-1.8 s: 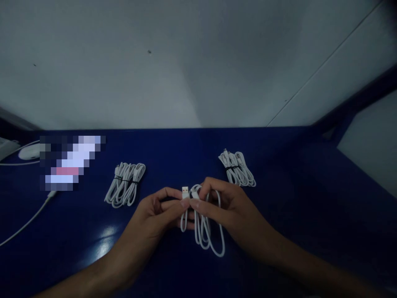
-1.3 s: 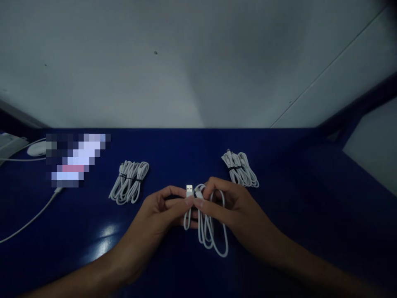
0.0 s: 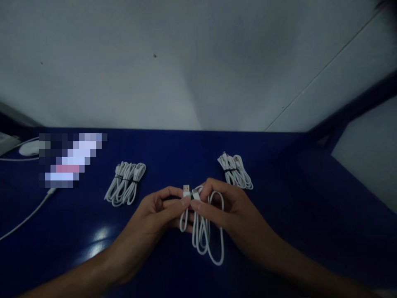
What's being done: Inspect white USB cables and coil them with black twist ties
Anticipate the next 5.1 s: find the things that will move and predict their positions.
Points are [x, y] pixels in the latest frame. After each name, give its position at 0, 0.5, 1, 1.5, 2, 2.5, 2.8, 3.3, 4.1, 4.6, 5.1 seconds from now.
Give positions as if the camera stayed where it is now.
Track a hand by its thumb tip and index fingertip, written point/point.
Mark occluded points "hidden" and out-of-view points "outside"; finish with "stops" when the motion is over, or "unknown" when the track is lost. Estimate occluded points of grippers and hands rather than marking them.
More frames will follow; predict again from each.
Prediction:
loosely coiled white USB cable: [202, 222] [202, 222] [203, 222] [203, 224] [201, 223] [202, 226] [202, 223] [202, 224] [196, 215] [191, 211] [191, 212]
left hand: [197, 203]/[198, 202] [196, 201]/[195, 200] [196, 203]/[198, 200] [193, 198]/[193, 201] [192, 198]/[187, 203] [192, 197]/[186, 207] [194, 199]/[187, 207] [192, 202]/[186, 208] [188, 194]/[195, 201] [182, 191]/[194, 192] [185, 195]/[196, 194]
right hand: [189, 204]/[206, 216] [189, 204]/[204, 216] [190, 203]/[204, 213] [189, 205]/[207, 216] [189, 204]/[205, 215] [189, 203]/[205, 216] [189, 204]/[203, 214] [190, 203]/[204, 215] [199, 191]/[197, 208] [194, 196]/[191, 217] [192, 197]/[187, 215]

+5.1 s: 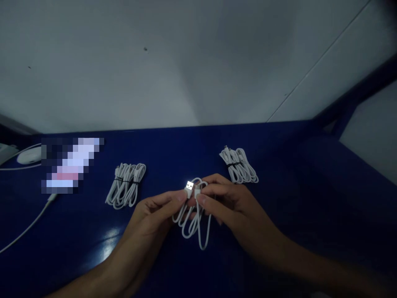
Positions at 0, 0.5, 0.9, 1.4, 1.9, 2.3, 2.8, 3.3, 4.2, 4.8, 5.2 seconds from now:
loosely coiled white USB cable: [194, 211] [193, 213] [196, 213] [199, 209] [200, 208] [198, 203] [191, 192] [195, 195] [194, 189] [192, 183] [193, 185]
left hand: [186, 193]/[199, 192] [186, 191]/[196, 194] [189, 197]/[185, 203] [190, 196]/[210, 192] [197, 201]/[210, 183] [193, 198]/[204, 180] [174, 179]/[189, 169] [188, 192]/[202, 189] [179, 181]/[188, 179] [171, 179]/[180, 179] [176, 181]/[182, 180]
right hand: [194, 195]/[190, 214] [194, 195]/[197, 218] [207, 178]/[208, 202] [207, 187]/[212, 199] [205, 190]/[200, 166] [198, 190]/[183, 196] [204, 178]/[189, 192] [204, 175]/[190, 198] [206, 175]/[197, 194] [212, 166]/[196, 176] [209, 170]/[195, 172]

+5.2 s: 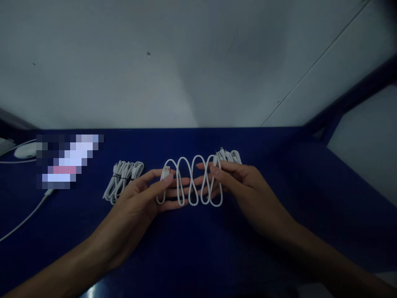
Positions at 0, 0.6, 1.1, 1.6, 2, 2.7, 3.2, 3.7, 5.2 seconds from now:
left hand: [175, 176]/[180, 176] [180, 182]/[179, 175] stops
right hand: [206, 166]/[193, 168] [210, 162]/[198, 167] [208, 164]/[198, 171] [207, 164]/[198, 173] [207, 167]/[197, 169] [206, 170]/[199, 170] [203, 178]/[196, 171] [203, 175]/[201, 165] [210, 163]/[207, 161]

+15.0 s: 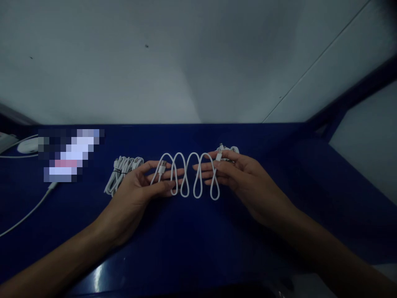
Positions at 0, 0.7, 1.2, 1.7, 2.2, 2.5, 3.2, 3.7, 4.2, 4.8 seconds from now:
loosely coiled white USB cable: [185, 175] [184, 173] [182, 175] [182, 182] [181, 194] [180, 195] [181, 198] [187, 193] [193, 207] [198, 205]
left hand: [180, 182]/[172, 167] [178, 179]/[171, 166] [177, 177]/[172, 167] [166, 164]/[188, 168] [171, 169]/[203, 181] [179, 175]/[202, 194] [190, 188]/[195, 203] [187, 185]/[192, 210] [189, 192]/[198, 184] [192, 194]/[199, 229]
right hand: [210, 159]/[203, 158] [209, 159]/[200, 163] [205, 164]/[197, 164] [197, 174]/[190, 171] [191, 185]/[189, 178] [189, 189]/[191, 182] [192, 184]/[193, 182] [193, 180]/[189, 178] [189, 194]/[196, 208] [194, 188]/[213, 210]

